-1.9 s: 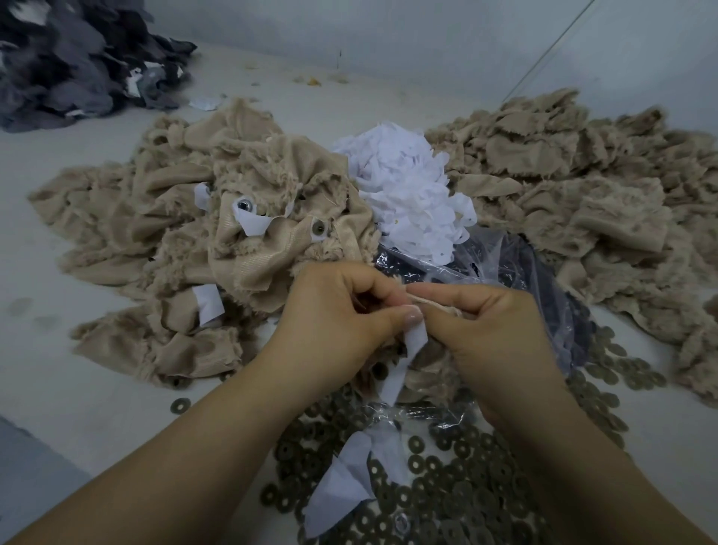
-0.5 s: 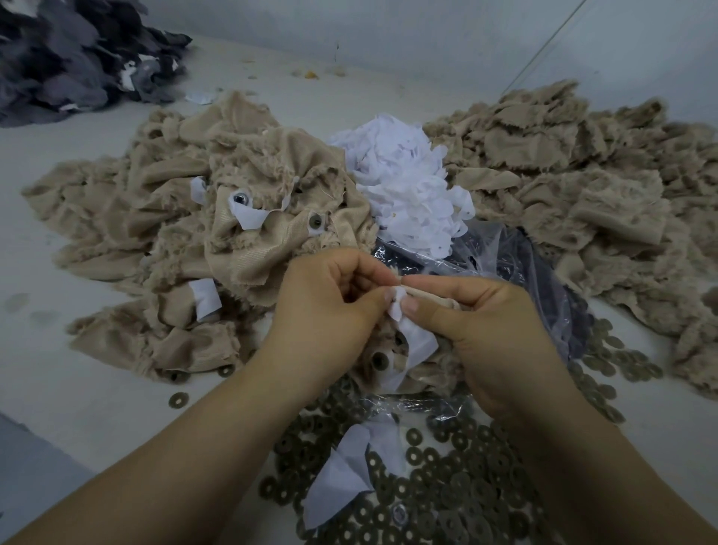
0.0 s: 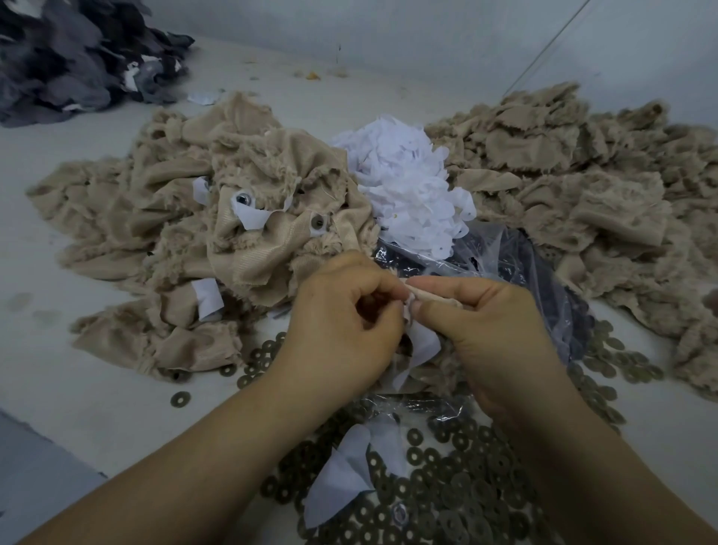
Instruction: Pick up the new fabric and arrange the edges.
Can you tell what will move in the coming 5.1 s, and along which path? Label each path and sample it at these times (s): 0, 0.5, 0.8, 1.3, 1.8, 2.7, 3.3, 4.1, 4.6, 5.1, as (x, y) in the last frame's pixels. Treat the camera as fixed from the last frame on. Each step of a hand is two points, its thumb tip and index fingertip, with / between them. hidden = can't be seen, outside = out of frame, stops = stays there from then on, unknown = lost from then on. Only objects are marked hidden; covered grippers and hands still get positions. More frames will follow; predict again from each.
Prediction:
beige plush fabric piece with fasteners: (424, 357) (416, 354) (409, 349) (417, 352) (402, 342) (402, 346) (403, 345) (426, 353) (419, 358) (418, 356)
white fabric backing strip: (422, 343) (423, 343) (419, 342) (420, 344) (420, 338) (413, 343) (413, 347) (416, 356) (411, 355) (408, 357)
left hand: (400, 300)/(409, 296) (409, 305)/(414, 295) (408, 309)/(410, 295) (394, 305)/(408, 304) (340, 388)/(327, 378) (320, 351)/(329, 357) (335, 327)/(346, 331) (402, 320)/(413, 310) (401, 313)/(404, 304) (405, 318)/(399, 314)

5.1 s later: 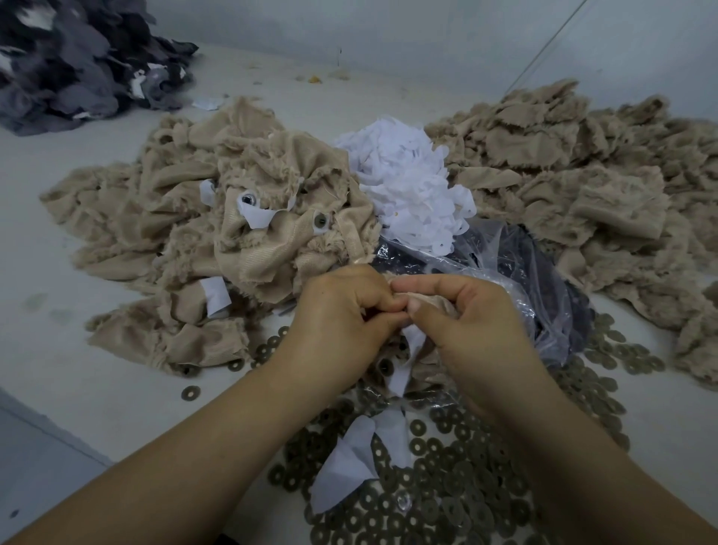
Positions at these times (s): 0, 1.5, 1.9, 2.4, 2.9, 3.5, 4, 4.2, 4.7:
beige plush fabric piece with fasteners: (420, 348) (425, 339) (425, 344) (397, 336) (381, 322) (375, 322) (283, 176) (285, 165) (249, 206)
white fabric backing strip: (409, 349) (432, 333) (429, 335) (401, 305) (386, 306) (389, 276) (343, 254) (326, 246) (286, 227)
small dark round washer: hidden (418, 283) (420, 295) (404, 263) (375, 277) (366, 268) hidden hidden hidden
left hand: (406, 311)/(400, 308) (403, 261)/(414, 296) (406, 270)/(417, 300) (396, 263)/(387, 298) (370, 226)/(364, 288) (397, 282)/(390, 249) (285, 225)/(281, 230) (317, 222)/(317, 222) (458, 289)/(449, 294)
right hand: (409, 301)/(393, 287) (421, 273)/(412, 261) (426, 280)/(410, 265) (406, 284)/(393, 254) (389, 297)/(377, 261) (400, 288)/(396, 255) (387, 317)/(379, 289) (398, 307)/(391, 284) (535, 251)/(545, 226)

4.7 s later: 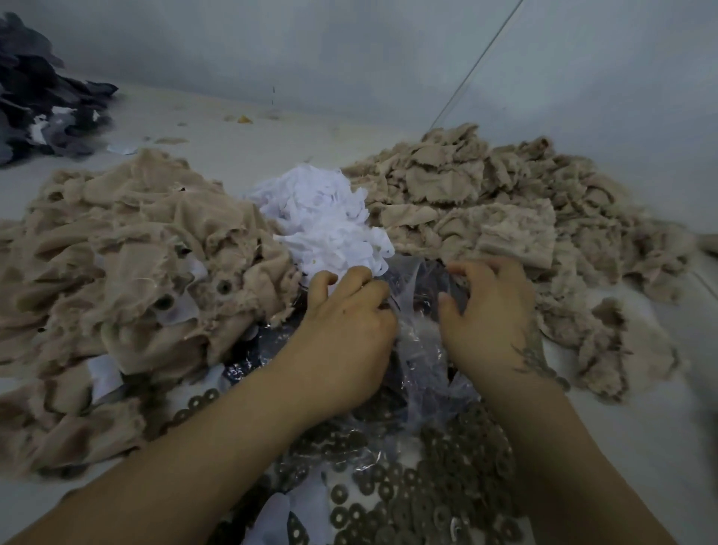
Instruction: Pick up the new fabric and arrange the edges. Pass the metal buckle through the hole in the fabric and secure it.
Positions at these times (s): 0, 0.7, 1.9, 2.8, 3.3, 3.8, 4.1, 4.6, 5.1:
beige plush fabric piece: (514, 234) (470, 243) (284, 343) (314, 369) (341, 404) (290, 345) (287, 380) (295, 384) (303, 378)
left hand: (375, 337)/(366, 343) (427, 318)/(424, 310) (242, 326)/(275, 280) (264, 289)/(265, 303) (308, 362)/(334, 327) (288, 298)/(263, 312) (298, 306)/(291, 335) (305, 309)/(290, 344) (300, 298)/(287, 343)
right hand: (444, 291)/(452, 265) (451, 277)/(453, 267) (308, 344)/(312, 311) (329, 317)/(301, 321) (332, 324)/(311, 330) (364, 312)/(321, 318) (311, 318)/(280, 328) (307, 332)/(282, 325) (330, 320)/(299, 318)

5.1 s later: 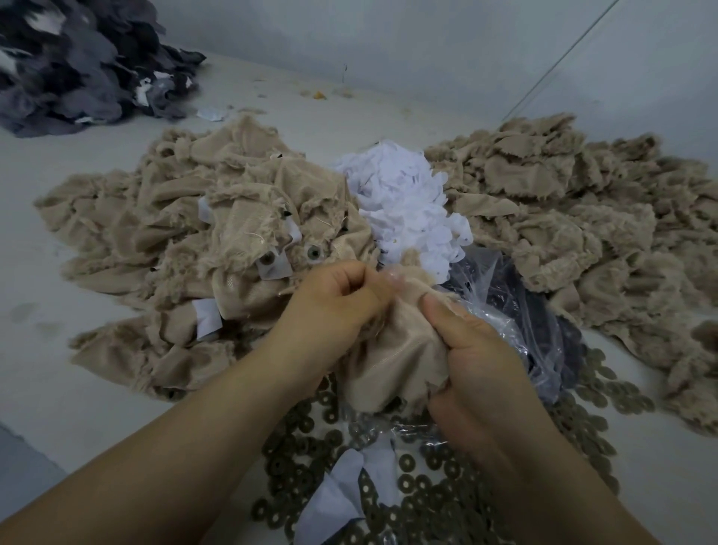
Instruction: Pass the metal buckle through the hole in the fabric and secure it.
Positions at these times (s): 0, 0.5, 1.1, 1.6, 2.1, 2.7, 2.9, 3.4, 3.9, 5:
left hand: (402, 270)/(382, 311) (381, 265)/(381, 297) (397, 284)/(396, 308) (388, 279)/(396, 297) (393, 279)/(398, 308) (390, 282)/(376, 314) (386, 276)/(373, 306) (388, 260)/(397, 297) (382, 279)/(388, 304) (396, 288)/(383, 318)
right hand: (422, 295)/(387, 290) (425, 285)/(385, 297) (412, 297)/(386, 303) (408, 296)/(378, 299) (404, 297)/(372, 300) (407, 305)/(372, 303) (404, 307)/(372, 302) (396, 312)/(378, 299) (409, 306)/(383, 295) (412, 303)/(387, 298)

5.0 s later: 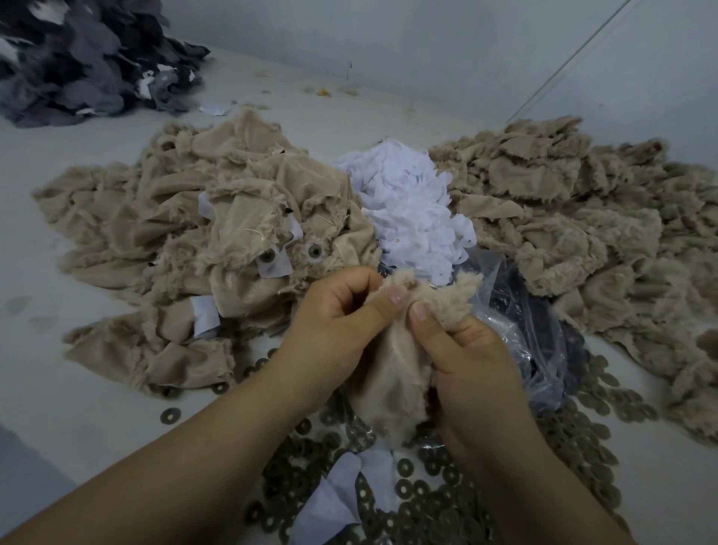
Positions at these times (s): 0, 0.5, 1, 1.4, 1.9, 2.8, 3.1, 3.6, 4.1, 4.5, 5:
left hand: (398, 289)/(384, 320) (387, 284)/(382, 324) (397, 286)/(384, 329) (398, 286)/(392, 321) (396, 285)/(388, 320) (393, 285)/(373, 327) (393, 289)/(373, 331) (391, 290)/(375, 331) (387, 288)/(374, 325) (397, 293)/(379, 324) (402, 294)/(386, 329)
right hand: (414, 305)/(389, 299) (417, 303)/(380, 295) (416, 302)/(379, 300) (410, 305)/(374, 301) (412, 308)/(376, 305) (404, 318)/(375, 301) (400, 324)/(370, 306) (399, 324)/(373, 304) (400, 333)/(371, 317) (398, 313)/(386, 324) (418, 309)/(397, 300)

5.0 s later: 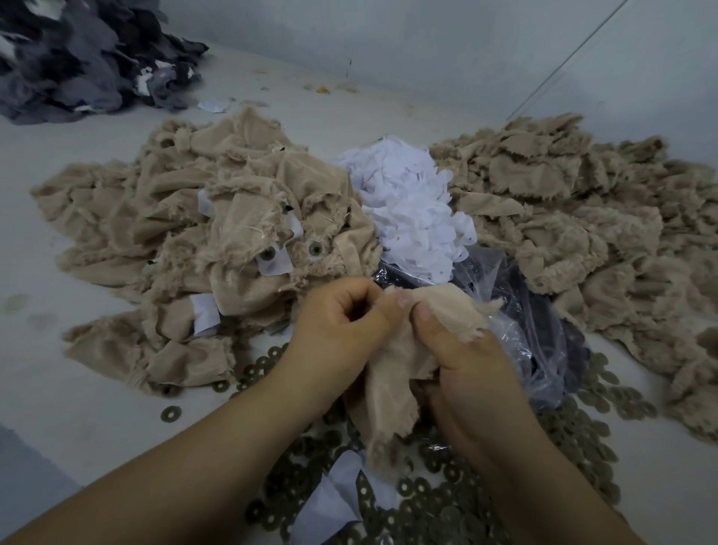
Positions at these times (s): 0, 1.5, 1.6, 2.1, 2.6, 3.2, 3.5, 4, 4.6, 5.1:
beige plush fabric piece: (398, 357) (405, 369) (407, 370) (404, 357) (404, 348) (401, 348) (404, 347) (404, 337) (412, 353) (408, 356)
small black buckle stud: hidden hidden hidden hidden hidden hidden (523, 323) (467, 330) hidden hidden
left hand: (403, 292)/(387, 327) (397, 289)/(387, 328) (402, 284)/(392, 325) (391, 308)/(395, 321) (387, 300)/(396, 317) (387, 298)/(391, 316) (392, 302)/(396, 318) (388, 288)/(392, 297) (411, 298)/(414, 304) (412, 305)/(411, 307)
right hand: (418, 307)/(397, 298) (409, 312)/(370, 315) (412, 309)/(367, 317) (500, 275)/(494, 314) (498, 343)/(488, 342) (494, 340)/(500, 349) (528, 324)/(529, 321) (458, 338)/(448, 328) (418, 312)/(407, 320) (415, 315)/(408, 304)

